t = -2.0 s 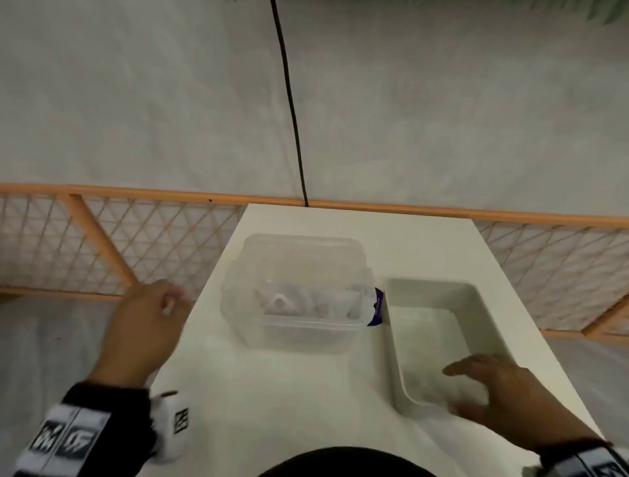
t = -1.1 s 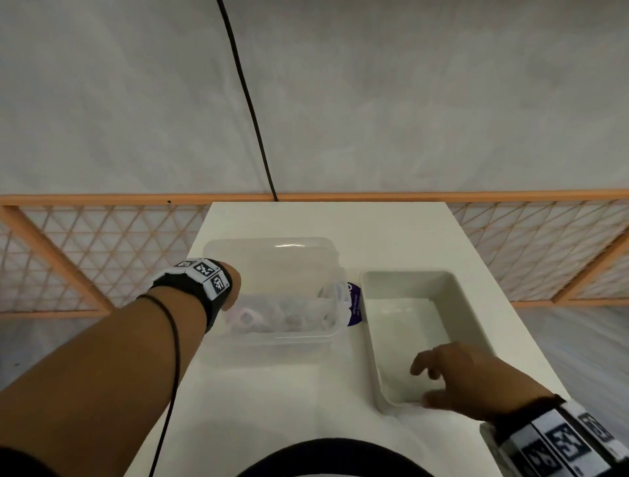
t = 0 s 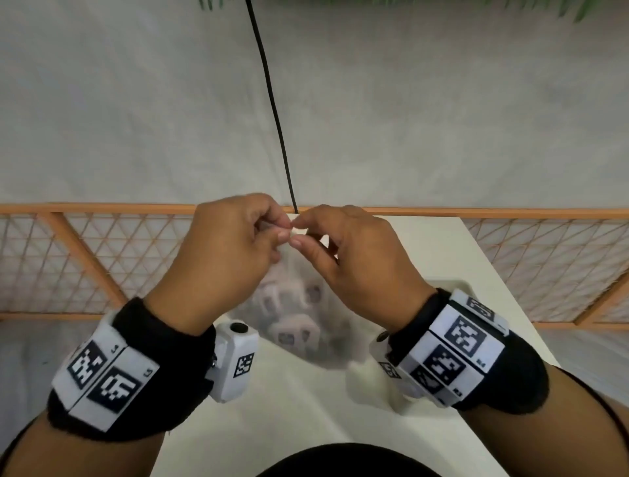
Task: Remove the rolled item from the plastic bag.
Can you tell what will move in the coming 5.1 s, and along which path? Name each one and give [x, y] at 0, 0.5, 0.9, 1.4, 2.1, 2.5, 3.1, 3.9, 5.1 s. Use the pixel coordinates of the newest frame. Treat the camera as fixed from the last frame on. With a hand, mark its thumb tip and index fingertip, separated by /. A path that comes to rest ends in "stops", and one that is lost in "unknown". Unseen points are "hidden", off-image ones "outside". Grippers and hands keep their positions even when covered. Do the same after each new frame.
translucent plastic bag: [300, 315] [281, 361] [288, 378] [306, 390] [319, 394] [322, 391] [309, 417] [298, 406] [326, 398]
left hand: [285, 226]/[290, 229] [244, 290]/[251, 296] [223, 348]/[227, 351] [271, 361]/[282, 354] [292, 361]/[276, 376] [294, 369]/[293, 362] [289, 396]/[301, 350] [278, 405]/[285, 354] [287, 386]/[299, 355]
right hand: [293, 235]/[293, 224] [319, 329]/[331, 335] [345, 354]/[353, 359] [376, 371]/[333, 365] [344, 367]/[350, 371] [353, 388]/[356, 379] [300, 417]/[286, 383] [283, 409]/[283, 400] [330, 333]/[332, 319]

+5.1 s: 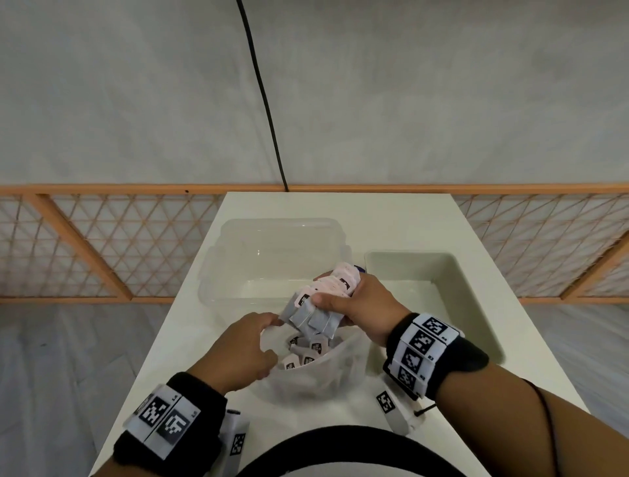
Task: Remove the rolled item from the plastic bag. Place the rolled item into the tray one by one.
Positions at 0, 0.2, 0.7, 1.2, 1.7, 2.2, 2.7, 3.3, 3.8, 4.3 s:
translucent plastic bag: [314, 367] [333, 363] stops
bunch of pink and grey packets: [320, 301] [339, 291] [375, 270] [367, 262] [348, 251] [344, 256] [342, 258] [343, 258] [348, 256] [355, 257]
pink and grey packet: hidden hidden hidden [390, 241] [393, 256] [379, 278] [375, 281] [375, 276] hidden hidden
left hand: [273, 352]/[285, 324] [295, 311]/[290, 290] [392, 282]/[393, 261] [380, 263]/[382, 257] [362, 252]/[362, 246] [355, 258]/[358, 250] [352, 260]/[356, 252] [352, 261]/[355, 251] [360, 259]/[362, 253] [368, 257]/[370, 250]
right hand: [313, 301]/[315, 288] [333, 288]/[330, 274] [368, 248]/[360, 260] [390, 234]/[384, 240] [393, 265]/[390, 260] [391, 289]/[400, 289] [387, 294]/[384, 292] [382, 286]/[382, 288] [373, 251]/[374, 261] [375, 246]/[372, 245]

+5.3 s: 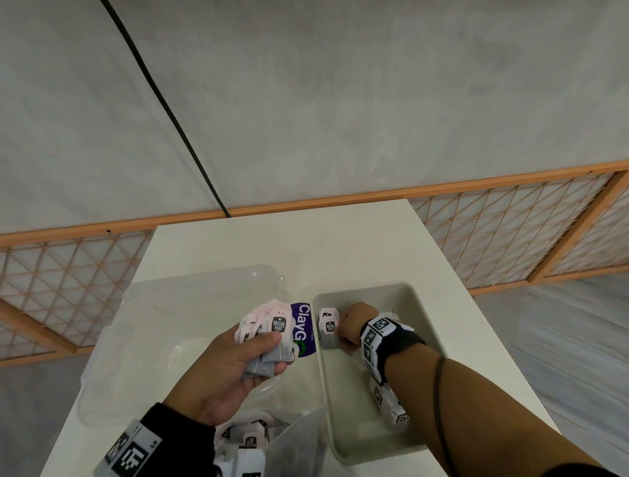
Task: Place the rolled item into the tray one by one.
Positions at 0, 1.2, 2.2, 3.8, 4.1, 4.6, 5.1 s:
bunch of pink and grey packets: [266, 335] [266, 337] [270, 323] [255, 328] [255, 329] [269, 310] [261, 302]
pink and grey packet: [280, 329] [280, 331] [288, 319] [330, 339] [330, 338] hidden hidden
left hand: [280, 334]/[286, 321] [279, 335]/[286, 324] [286, 328]/[293, 305] [271, 326]/[273, 312] [270, 326]/[274, 313] [273, 308]/[285, 289] [272, 306]/[274, 279]
right hand: [344, 329]/[347, 330] [345, 317]/[347, 324] [302, 308]/[307, 320] [336, 349]/[340, 344] [342, 331]/[343, 332] [296, 318]/[308, 324] [292, 321]/[299, 321]

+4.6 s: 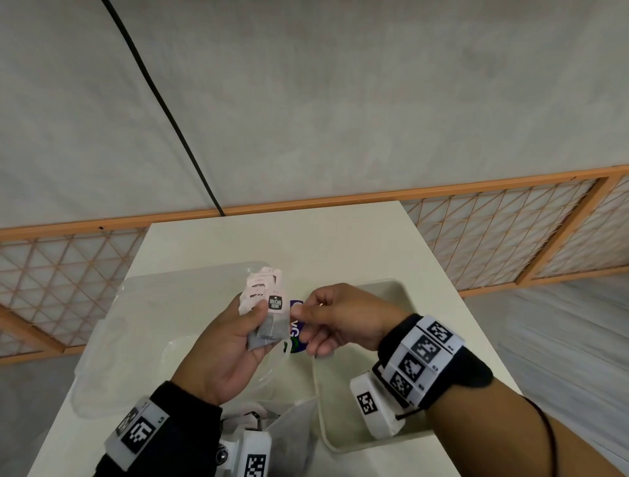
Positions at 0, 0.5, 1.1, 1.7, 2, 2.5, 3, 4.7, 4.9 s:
bunch of pink and grey packets: [263, 303] [256, 296] [249, 297] [242, 301] [243, 302] [245, 304] [262, 289] [252, 301] [252, 301]
pink and grey packet: [276, 311] [280, 313] [317, 302] [324, 343] [323, 342] stops
pink and grey packet: hidden hidden [249, 312] [242, 314] [243, 315] [246, 317] [271, 309] [326, 353] [326, 356]
left hand: [267, 301]/[280, 284] [266, 299]/[269, 274] [268, 306]/[262, 280] [258, 308]/[254, 284] [259, 309]/[256, 285] [259, 308]/[259, 284] [272, 298]/[276, 270] [253, 301]/[261, 288] [254, 302]/[262, 290]
right hand: [289, 311]/[301, 317] [286, 314]/[292, 314] [318, 302]/[329, 302] [327, 347]/[335, 348] [326, 346]/[333, 347] [322, 361]/[339, 355] [273, 316]/[289, 306] [335, 361]/[339, 355] [332, 378]/[341, 372]

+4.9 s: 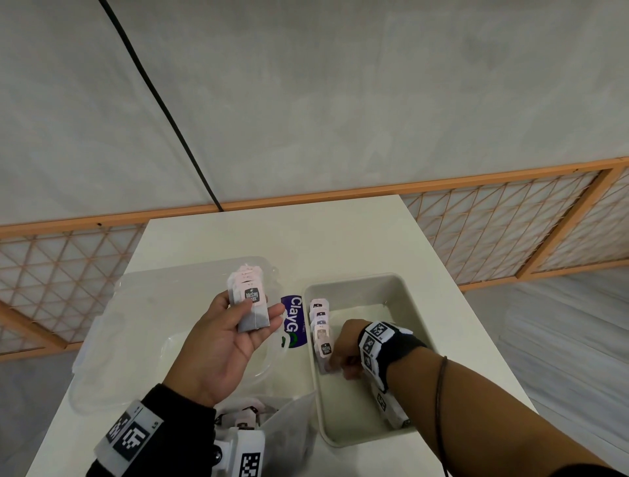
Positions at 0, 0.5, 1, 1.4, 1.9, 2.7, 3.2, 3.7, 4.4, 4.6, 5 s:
bunch of pink and grey packets: [249, 296] [249, 296] [250, 296] [257, 296] [253, 282] [240, 292] [245, 292] [259, 290] [243, 293] stops
pink and grey packet: [252, 300] [251, 300] [253, 301] [265, 310] [272, 319] [328, 357] stops
pink and grey packet: hidden hidden hidden hidden hidden [244, 295] [248, 294] [266, 294] [331, 341] [332, 369] [328, 366]
left hand: [250, 297]/[258, 285] [250, 298]/[258, 287] [251, 298]/[259, 286] [252, 299]/[266, 284] [262, 290]/[263, 270] [251, 304]/[252, 283] [253, 301]/[256, 284] [265, 300]/[269, 281] [252, 301]/[257, 293] stops
right hand: [331, 372]/[339, 366] [326, 376]/[333, 360] [317, 374]/[328, 346] [331, 363]/[341, 349] [274, 301]/[294, 308] [335, 363]/[334, 352] [330, 347]/[335, 338] [307, 307]/[321, 308] [328, 338]/[339, 335] [338, 370]/[340, 365] [332, 365]/[339, 356]

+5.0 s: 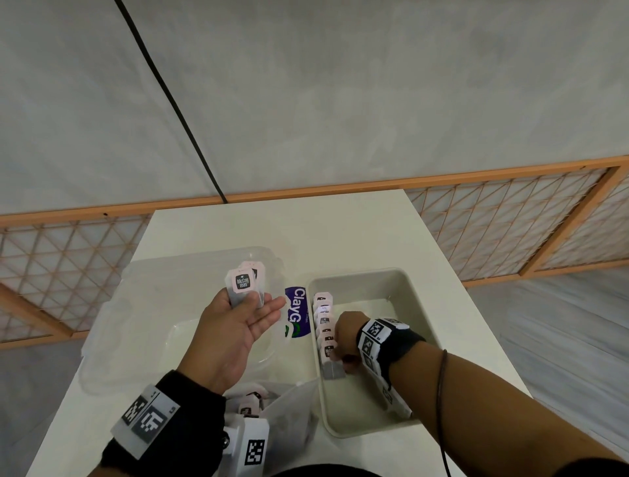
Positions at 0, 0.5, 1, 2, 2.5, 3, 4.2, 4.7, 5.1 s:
bunch of pink and grey packets: [246, 283] [261, 288] [274, 279] hidden hidden hidden hidden hidden hidden
pink and grey packet: [242, 286] [259, 289] [271, 283] [323, 319] [334, 367] [332, 366] [329, 370] stops
pink and grey packet: hidden hidden [280, 266] [271, 292] [270, 301] [268, 301] [325, 323] hidden hidden
left hand: [256, 291]/[262, 283] [255, 290]/[272, 288] [270, 288]/[277, 281] [264, 291]/[265, 293] [262, 299]/[263, 293] [260, 299]/[262, 293] [280, 308]/[279, 301] [277, 306]/[275, 298] [274, 306]/[273, 299]
right hand: [334, 355]/[342, 346] [333, 353]/[340, 349] [294, 277]/[303, 283] [332, 321]/[335, 311] [344, 370]/[344, 370] [349, 374]/[349, 374] [329, 324]/[331, 324] unknown

